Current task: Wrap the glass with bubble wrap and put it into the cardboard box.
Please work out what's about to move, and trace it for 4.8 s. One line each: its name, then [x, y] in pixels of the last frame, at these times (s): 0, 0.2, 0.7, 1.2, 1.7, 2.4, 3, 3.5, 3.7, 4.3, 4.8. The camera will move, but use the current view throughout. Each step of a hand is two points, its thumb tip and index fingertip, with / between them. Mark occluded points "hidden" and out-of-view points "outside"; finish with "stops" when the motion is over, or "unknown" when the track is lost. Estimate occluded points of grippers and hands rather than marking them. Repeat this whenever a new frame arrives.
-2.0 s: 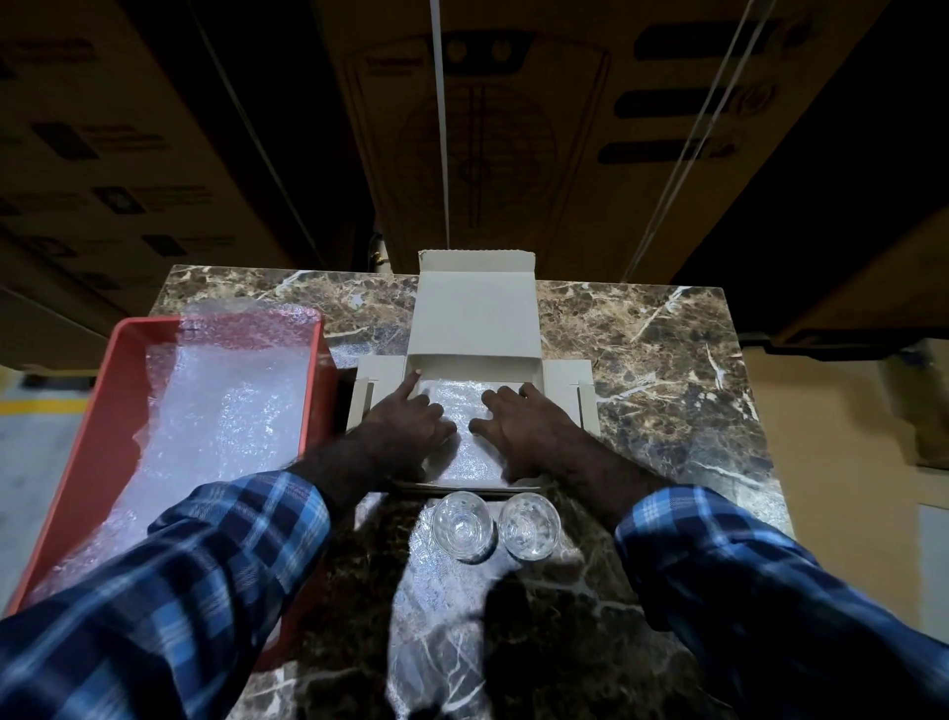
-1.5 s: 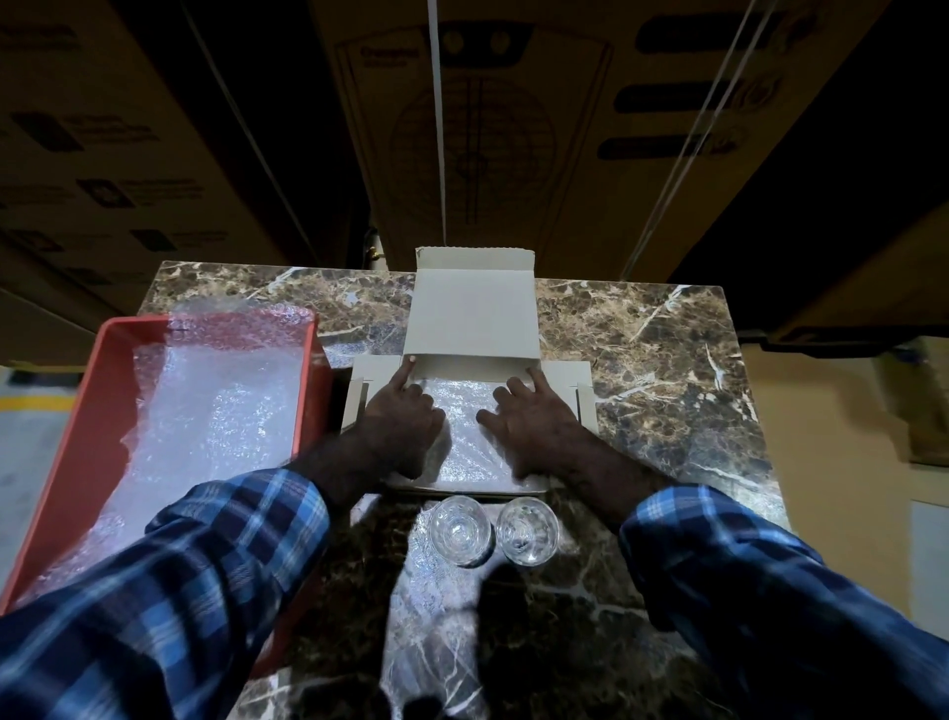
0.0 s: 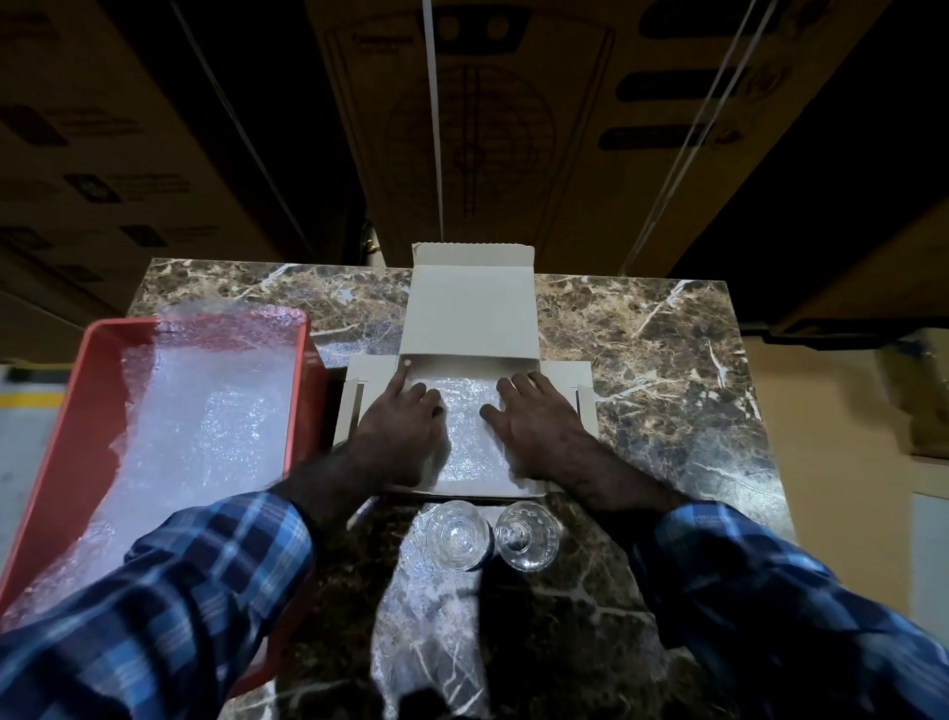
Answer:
bubble wrap sheet: [205, 430] [205, 430] [205, 430] [205, 430] [205, 430] [215, 495] [163, 544] [147, 495] [205, 441] [658, 335] [759, 508]
left hand: [415, 449]/[413, 421] [431, 491]/[397, 436] [420, 426]/[431, 389] [402, 433]/[405, 374] [127, 628]/[145, 571] [113, 608]/[105, 539] [20, 545]/outside outside [74, 402]/[33, 402] [607, 275]/[627, 304] [711, 622]/[730, 623]
right hand: [514, 461]/[491, 400] [518, 460]/[497, 411] [516, 450]/[521, 423] [465, 429]/[481, 393] [191, 613]/[197, 582] [218, 539]/[218, 543] [130, 521]/[155, 483] [158, 495]/[152, 491] [258, 446]/[207, 449] [881, 322]/[844, 285] outside/[939, 616]

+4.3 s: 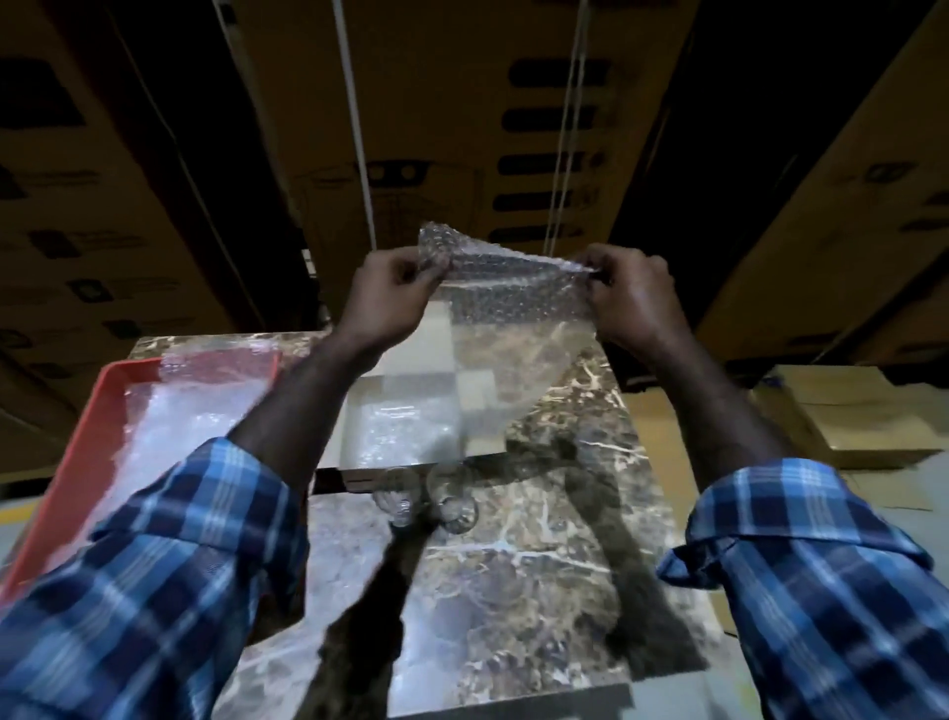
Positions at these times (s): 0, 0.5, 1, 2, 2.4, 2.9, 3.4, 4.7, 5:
bubble wrap sheet: [507, 319] [598, 421] [586, 574] [557, 575] [549, 577] [546, 578] [552, 580] [453, 390] [409, 338]
left hand: [445, 259]/[455, 270] [552, 470]/[562, 467] [535, 614]/[529, 630] [501, 560]/[486, 562] [528, 593]/[522, 551] [512, 601]/[485, 545] [526, 616]/[500, 556] [384, 382]/[409, 353] [336, 336]/[357, 316]
right hand: [586, 278]/[571, 266] [699, 465]/[677, 446] [660, 620]/[658, 630] [608, 536]/[620, 529] [557, 580]/[551, 542] [580, 589]/[607, 543] [584, 607]/[605, 557] [528, 389]/[509, 361] [474, 363]/[454, 324]

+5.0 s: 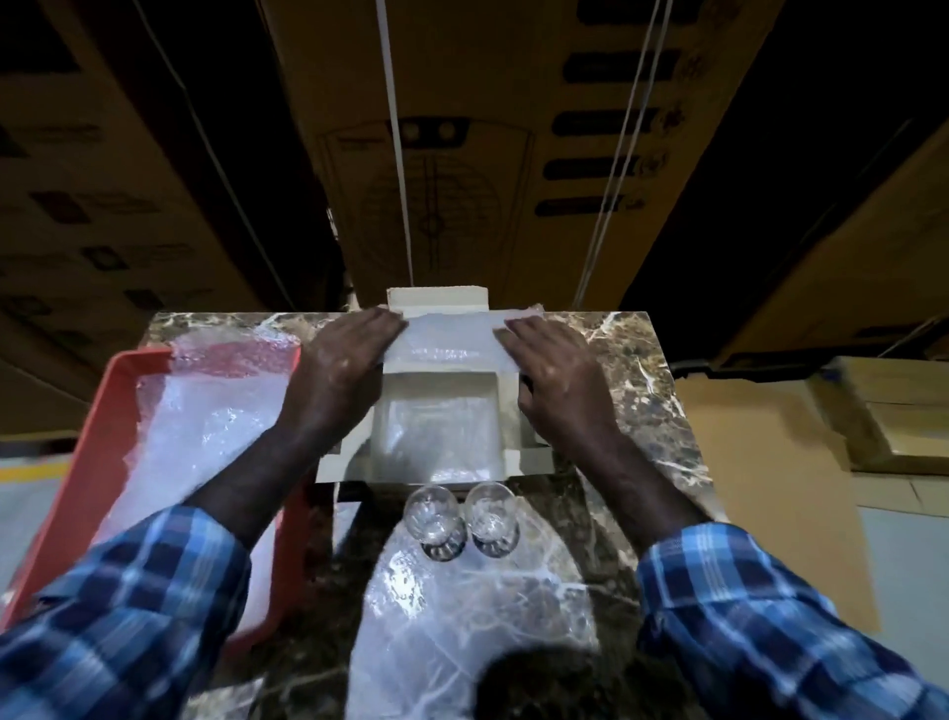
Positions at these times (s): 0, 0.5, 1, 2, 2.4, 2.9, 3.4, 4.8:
bubble wrap sheet: [451, 341] [438, 418] [443, 428] [442, 440] stops
left hand: [368, 344]/[392, 319] [381, 442]/[414, 403] [420, 451]/[400, 447] [398, 440]/[400, 411] [398, 447]/[397, 438] [410, 441]/[403, 416] [392, 446]/[382, 426] [391, 471]/[389, 435]
right hand: [527, 376]/[506, 329] [496, 446]/[474, 422] [477, 453]/[479, 441] [484, 469]/[483, 430] [455, 435]/[454, 419] [482, 476]/[486, 436] [481, 461]/[487, 437] [473, 468]/[477, 419]

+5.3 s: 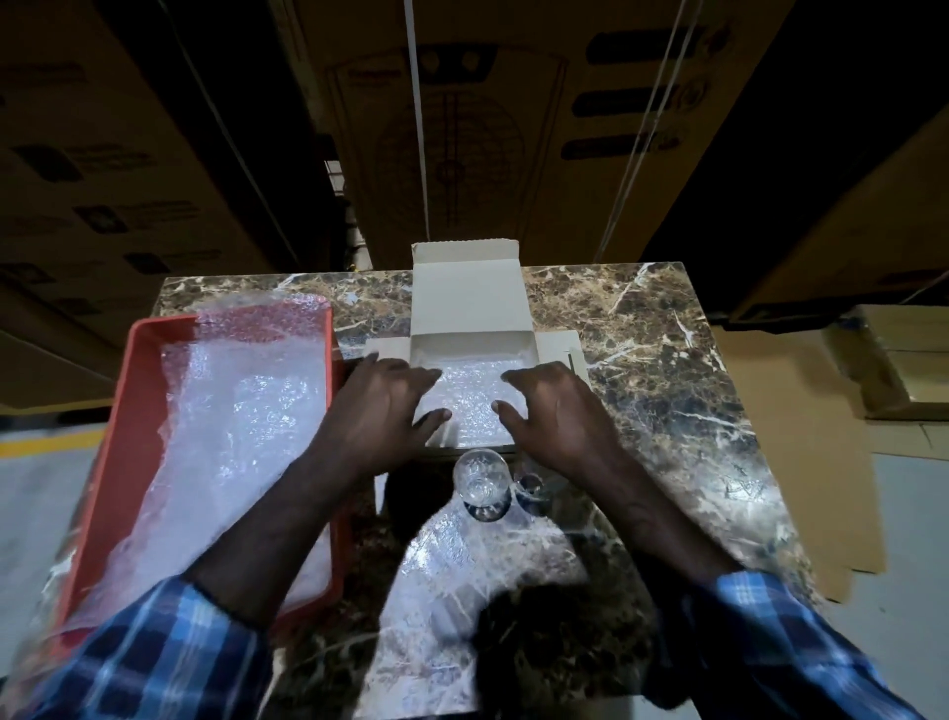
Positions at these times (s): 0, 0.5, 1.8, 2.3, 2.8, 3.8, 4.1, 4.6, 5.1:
long bubble wrap sheet: [252, 408] [252, 408] [252, 408] [267, 436] [261, 410] [529, 281] [676, 284] [668, 466] [671, 541]
left hand: [444, 412]/[430, 377] [315, 527]/[315, 499] [217, 566]/[229, 525] [180, 528]/[171, 558] [134, 454]/[135, 441] [465, 330]/[474, 290] [692, 362]/[717, 335] [617, 484]/[653, 479] [647, 661]/[628, 677]
right hand: [498, 402]/[506, 375] [389, 527]/[391, 513] [211, 582]/[226, 568] [240, 552]/[228, 567] [217, 461]/[207, 455] [822, 357]/[814, 363] outside [807, 631]/[796, 626] [766, 603]/[773, 611]

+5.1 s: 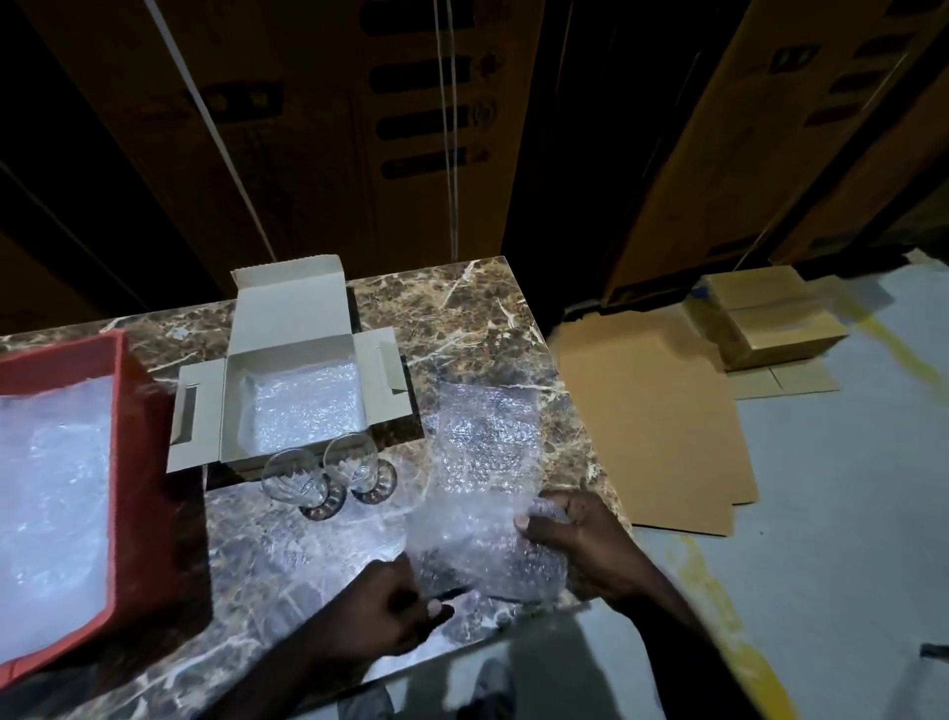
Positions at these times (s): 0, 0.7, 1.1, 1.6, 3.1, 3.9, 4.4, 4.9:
long bubble wrap sheet: [486, 497] [476, 500] [481, 496] [484, 493] [485, 482] [453, 489] [413, 532] [383, 561]
left hand: [448, 605]/[428, 623] [411, 518]/[401, 546] [433, 520]/[438, 470] [434, 507]/[438, 449] [457, 566]/[444, 503] [363, 535]/[343, 557] [312, 570]/[312, 586] [302, 559]/[294, 540]
right hand: [515, 522]/[522, 527] [529, 557]/[534, 549] [518, 510]/[516, 511] [529, 495]/[523, 475] [484, 573]/[504, 511] [420, 554]/[421, 550] [362, 560]/[364, 532] [413, 544]/[430, 494]

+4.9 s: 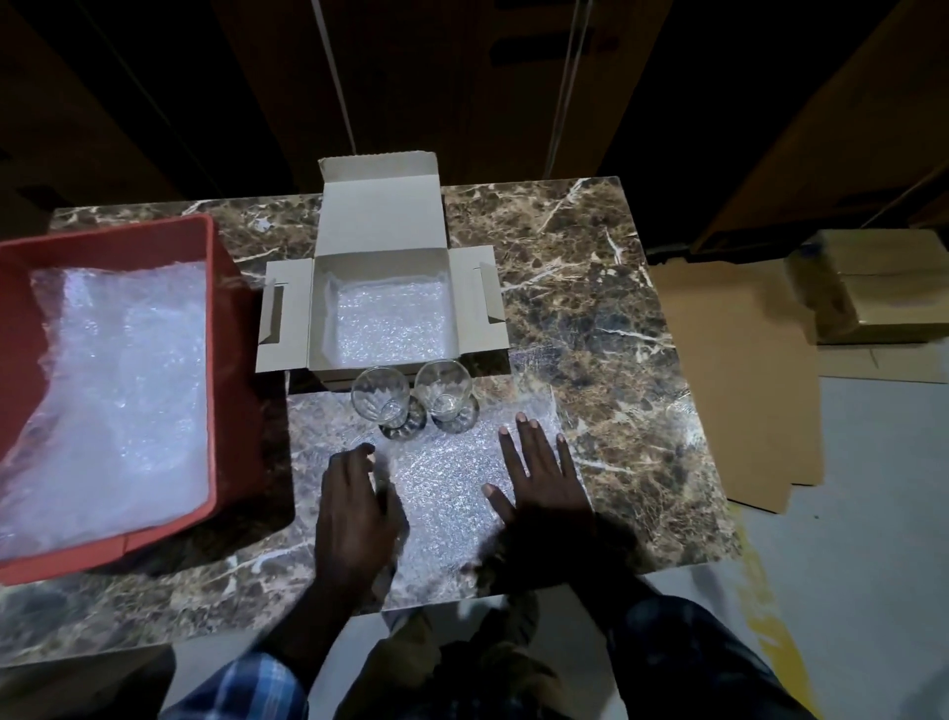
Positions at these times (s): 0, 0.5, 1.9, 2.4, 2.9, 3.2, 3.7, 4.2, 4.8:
long bubble wrap sheet: [455, 490] [468, 493] [492, 484] [511, 479] [503, 480] [498, 479] [495, 480] [510, 479] [510, 483]
left hand: [383, 479]/[376, 458] [441, 505]/[405, 456] [499, 500]/[487, 464] [504, 526]/[488, 472] [495, 520]/[485, 471] [490, 514]/[475, 462] [500, 516]/[473, 437] [507, 578]/[494, 510] [475, 533]/[481, 517]
right hand: [490, 480]/[510, 432] [517, 482]/[546, 433] [492, 455]/[495, 486] [536, 452]/[540, 461] [526, 470]/[519, 428] [503, 484]/[525, 433] [503, 481]/[514, 431] [525, 560]/[523, 513] [550, 543]/[545, 510]

